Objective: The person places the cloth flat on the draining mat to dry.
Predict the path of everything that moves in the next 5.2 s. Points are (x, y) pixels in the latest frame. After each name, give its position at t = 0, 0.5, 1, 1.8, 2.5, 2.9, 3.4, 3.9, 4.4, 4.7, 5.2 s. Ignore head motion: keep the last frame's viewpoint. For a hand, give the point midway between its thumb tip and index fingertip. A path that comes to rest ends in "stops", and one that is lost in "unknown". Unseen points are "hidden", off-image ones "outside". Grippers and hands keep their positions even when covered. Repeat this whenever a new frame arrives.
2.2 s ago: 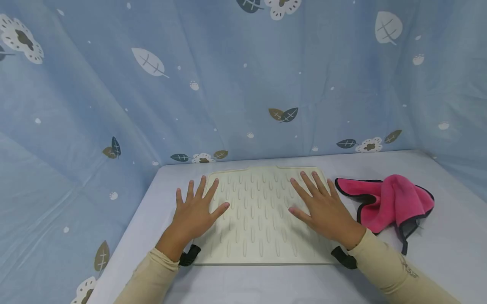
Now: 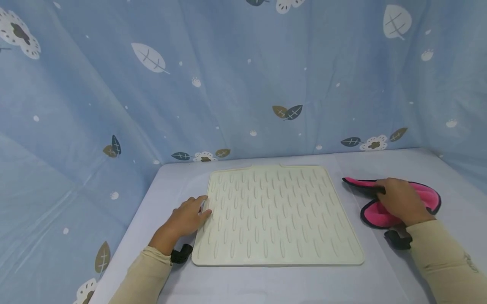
pink cloth with black trim: (394, 203) (380, 200) (356, 196) (316, 191) (280, 188) (272, 194) (274, 198) (274, 197) stops
right hand: (379, 193) (370, 186) (359, 182) (317, 178) (280, 175) (266, 183) (263, 205) (279, 209) (288, 216) (290, 216) (298, 207)

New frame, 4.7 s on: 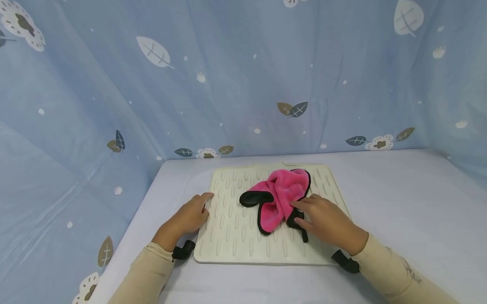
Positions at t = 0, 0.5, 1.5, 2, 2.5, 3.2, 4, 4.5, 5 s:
left hand: (207, 203) (208, 202) (207, 203) (208, 202) (219, 201) (263, 236) (258, 231) (242, 209) (228, 200)
right hand: (293, 215) (303, 206) (311, 211) (311, 224) (318, 220) (318, 221) (315, 219) (320, 216) (318, 225)

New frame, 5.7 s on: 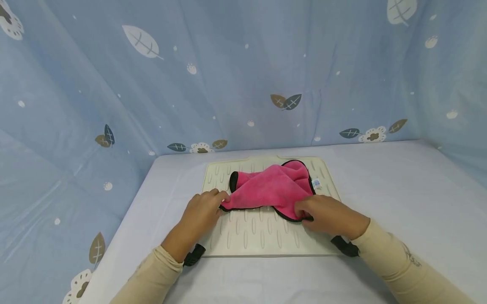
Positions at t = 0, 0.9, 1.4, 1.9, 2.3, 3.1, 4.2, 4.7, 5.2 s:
pink cloth with black trim: (272, 188) (271, 193) (272, 195) (270, 197) (269, 201) (270, 208) stops
left hand: (221, 207) (221, 208) (224, 211) (227, 220) (222, 229) (222, 242) (235, 183) (236, 187) (238, 192)
right hand: (304, 223) (312, 226) (313, 226) (310, 228) (314, 235) (303, 244) (297, 215) stops

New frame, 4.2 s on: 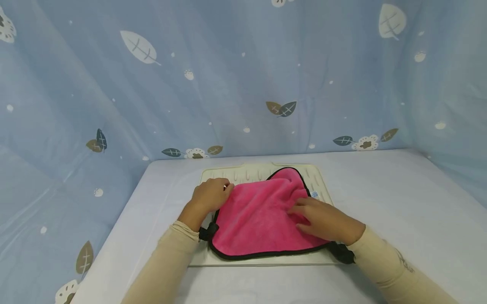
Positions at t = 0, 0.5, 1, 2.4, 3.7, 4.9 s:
left hand: (230, 189) (231, 193) (233, 198) (229, 194) (228, 194) (225, 179)
right hand: (293, 222) (292, 222) (292, 221) (293, 213) (292, 179) (299, 166)

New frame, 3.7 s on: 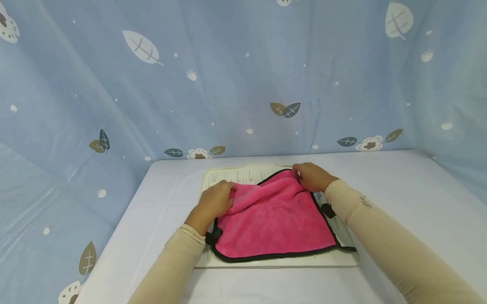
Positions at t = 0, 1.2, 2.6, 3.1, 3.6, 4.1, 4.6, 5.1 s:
pink cloth with black trim: (272, 218) (272, 213) (269, 212) (269, 212) (269, 211) (269, 207) (269, 213) (269, 219)
left hand: (231, 195) (228, 180) (249, 256) (245, 262) (240, 256) (235, 241) (236, 256) (237, 276)
right hand: (296, 180) (303, 167) (299, 251) (306, 251) (308, 258) (315, 249) (319, 263) (321, 269)

